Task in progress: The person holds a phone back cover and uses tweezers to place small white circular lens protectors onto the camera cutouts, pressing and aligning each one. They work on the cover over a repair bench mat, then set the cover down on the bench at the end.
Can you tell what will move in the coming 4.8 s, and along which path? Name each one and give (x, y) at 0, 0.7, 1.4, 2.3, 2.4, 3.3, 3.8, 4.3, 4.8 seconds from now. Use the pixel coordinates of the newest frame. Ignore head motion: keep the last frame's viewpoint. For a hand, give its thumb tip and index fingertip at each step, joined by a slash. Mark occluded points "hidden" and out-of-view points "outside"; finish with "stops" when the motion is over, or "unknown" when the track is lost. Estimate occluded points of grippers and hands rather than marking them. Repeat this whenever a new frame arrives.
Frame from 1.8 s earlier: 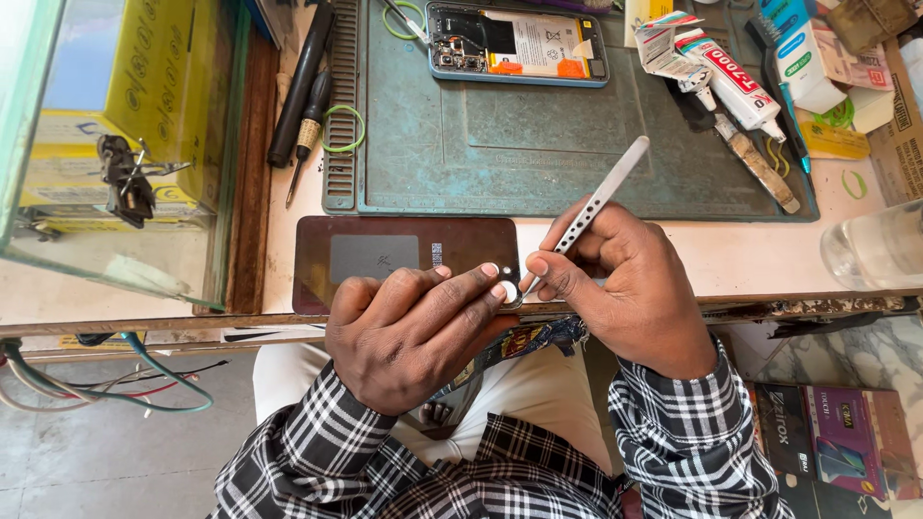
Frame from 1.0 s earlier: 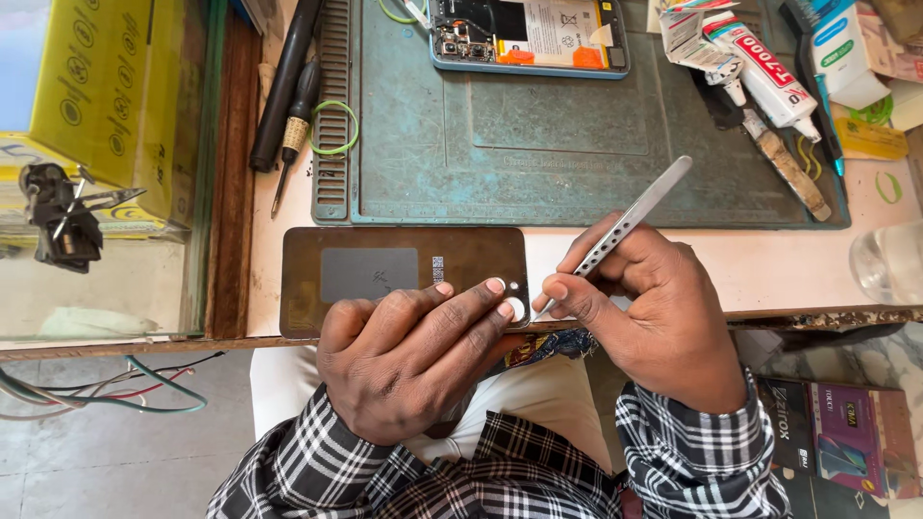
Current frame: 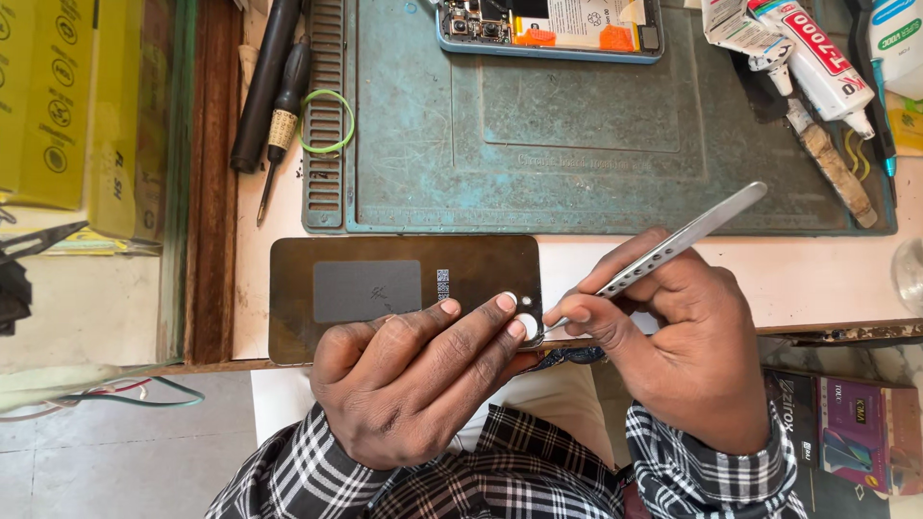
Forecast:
metal tweezers with perforated grip: (656, 258) (655, 256) (652, 248) (624, 242) (621, 240) (643, 235) (656, 302) (669, 293) (665, 315)
left hand: (523, 357)/(518, 317) (526, 352)/(517, 312) (525, 352)/(518, 305) (526, 348)/(511, 308) (524, 343)/(510, 306) (525, 327)/(510, 289) (526, 324)/(515, 282) stops
right hand: (579, 302)/(587, 292) (576, 302)/(586, 289) (575, 291)/(588, 280) (556, 294)/(569, 287) (555, 291)/(567, 281) (585, 275)/(588, 266) (581, 313)/(604, 288) (587, 300)/(611, 285) (579, 311)/(604, 303)

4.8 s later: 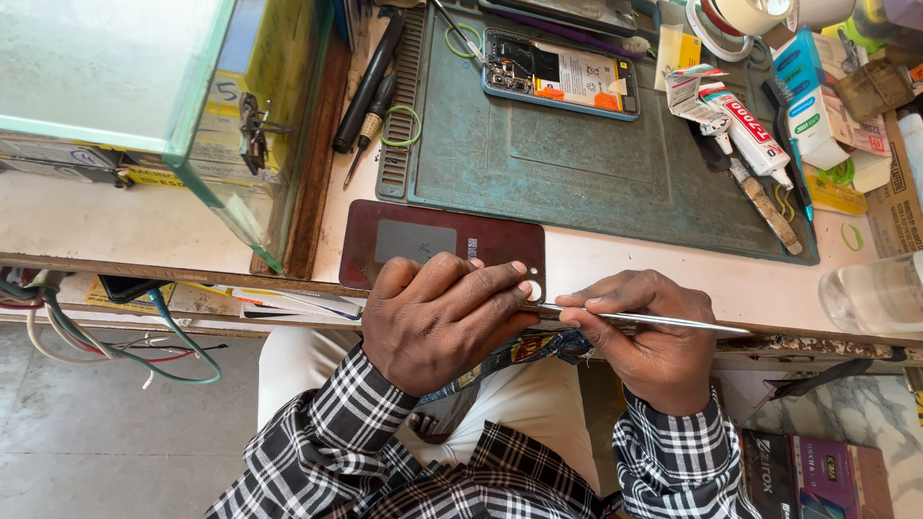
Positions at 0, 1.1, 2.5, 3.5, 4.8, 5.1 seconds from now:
metal tweezers with perforated grip: (642, 317) (639, 321) (666, 287) (643, 317) (634, 339) (626, 346)
left hand: (531, 317)/(525, 280) (528, 317)/(523, 280) (528, 319)/(509, 303) (517, 307)/(489, 259) stops
right hand: (573, 314)/(593, 306) (577, 315)/(596, 308) (613, 279)/(625, 258) (577, 314)/(591, 302) (564, 329)/(580, 314) (562, 333)/(576, 321)

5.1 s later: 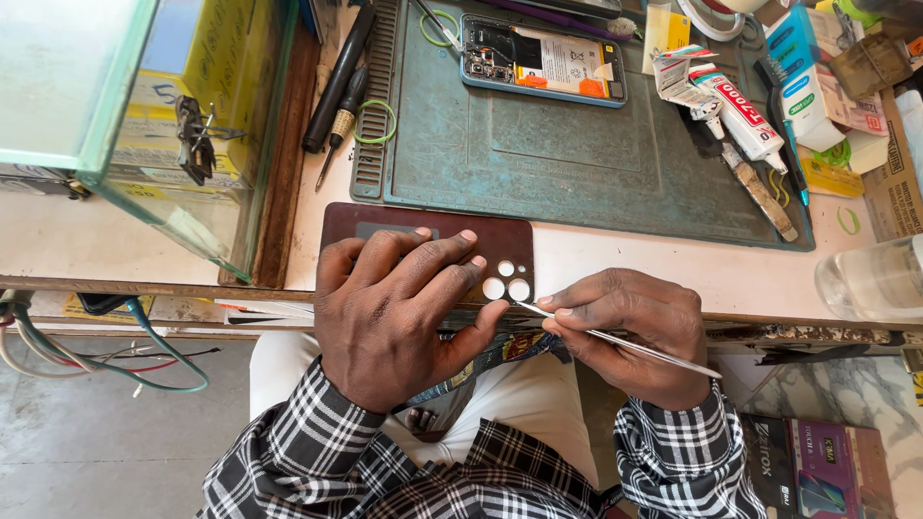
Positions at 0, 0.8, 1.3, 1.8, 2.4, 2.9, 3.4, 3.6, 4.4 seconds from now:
metal tweezers with perforated grip: (617, 340) (617, 331) (622, 331) (636, 319) (651, 303) (646, 302) (659, 296) (633, 290) (636, 324)
left hand: (498, 305)/(476, 262) (495, 303)/(475, 259) (497, 304)/(476, 258) (496, 303)/(474, 257) (495, 302)/(474, 258) (528, 318)/(510, 270) (527, 359)/(502, 347) (533, 384)/(497, 339) (512, 316)/(501, 288)
right hand: (552, 328)/(565, 316) (548, 321)/(567, 303) (554, 318)/(569, 307) (576, 295)/(587, 292) (589, 290)/(604, 281) (590, 315)/(599, 293) (599, 304)/(607, 285) (581, 295)/(595, 280) (566, 309)/(588, 309)

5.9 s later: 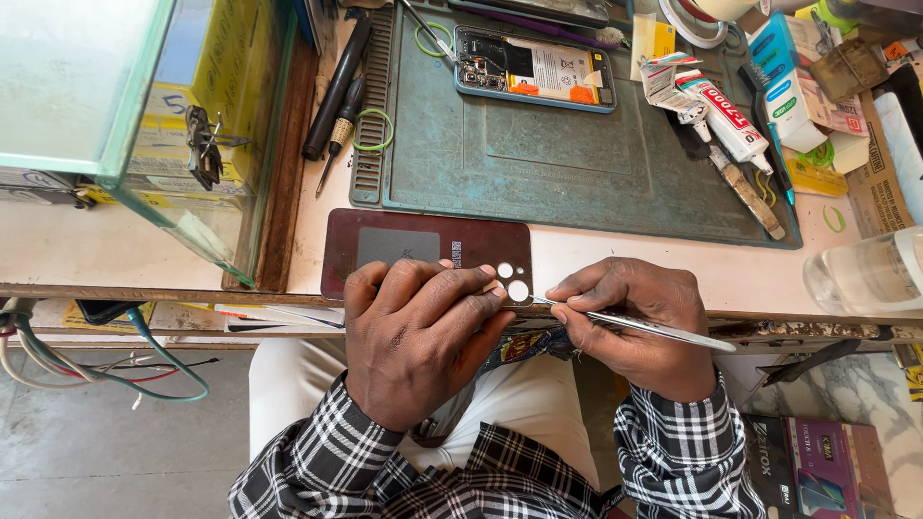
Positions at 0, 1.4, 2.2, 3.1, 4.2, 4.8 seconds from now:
metal tweezers with perforated grip: (632, 323) (632, 313) (631, 332) (615, 316) (613, 330) (603, 333)
left hand: (509, 315)/(498, 291) (507, 313)/(495, 286) (543, 366)/(526, 352) (494, 312)/(453, 246) (493, 304)/(479, 275) (490, 307)/(473, 278)
right hand: (564, 313)/(580, 311) (564, 298)/(582, 300) (577, 368)/(589, 338) (558, 319)/(566, 305) (551, 323)/(564, 315) (546, 328)/(556, 318)

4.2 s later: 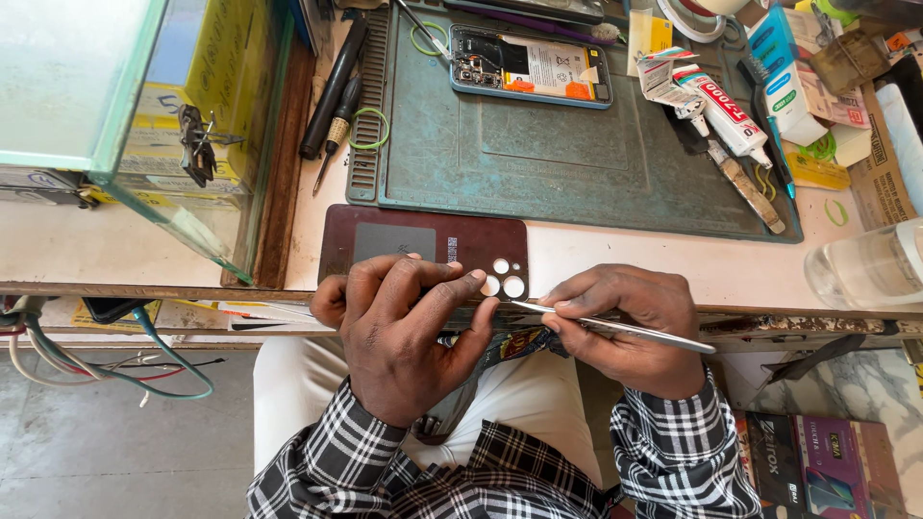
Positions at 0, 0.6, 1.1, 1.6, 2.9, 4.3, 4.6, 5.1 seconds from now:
left hand: (491, 301)/(477, 272) (488, 304)/(472, 275) (492, 304)/(474, 273) (495, 304)/(478, 272) (491, 303)/(475, 277) (493, 300)/(475, 269) (498, 306)/(480, 276) (524, 357)/(507, 344)
right hand: (549, 319)/(562, 312) (545, 324)/(554, 314) (537, 313)/(552, 304) (535, 314)/(548, 305) (541, 303)/(560, 302) (557, 291)/(576, 288) (563, 327)/(576, 308) (576, 354)/(583, 331)

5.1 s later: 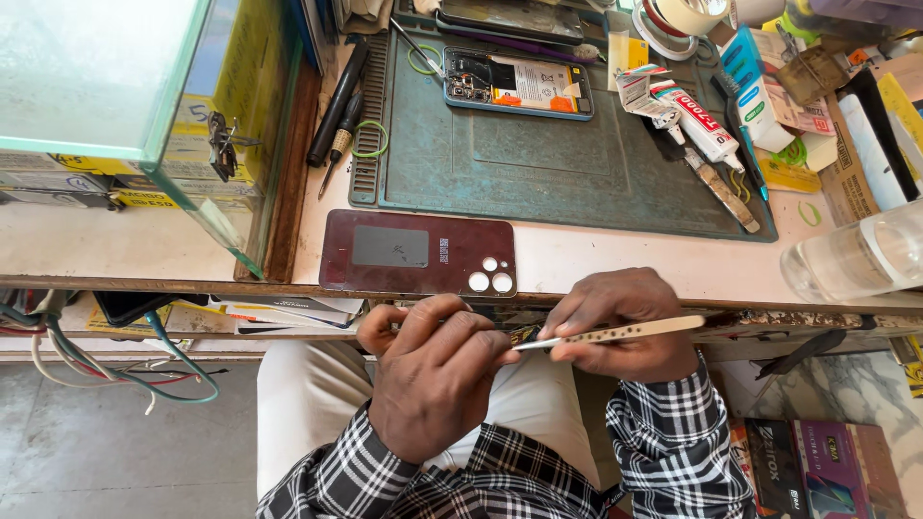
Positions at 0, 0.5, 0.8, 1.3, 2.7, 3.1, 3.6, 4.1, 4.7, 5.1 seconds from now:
metal tweezers with perforated grip: (609, 334) (599, 309) (598, 314) (603, 318) (599, 320) (596, 327) (587, 331) (609, 327) (615, 346) (608, 308)
left hand: (516, 354)/(500, 342) (477, 329)/(449, 293) (477, 306)/(458, 283) (480, 308)/(459, 287) (481, 309)/(460, 289) (482, 310)/(458, 290) (481, 308)/(460, 290) (480, 311)/(455, 285) (523, 369)/(515, 349) (483, 349)/(447, 321)
right hand: (566, 352)/(573, 329) (546, 312)/(554, 297) (548, 318)/(554, 305) (547, 319)/(559, 311) (547, 319)/(556, 312) (541, 326)/(553, 317) (532, 326)/(539, 316) (548, 320)/(564, 311) (558, 373)/(572, 345) (554, 318)/(566, 296)

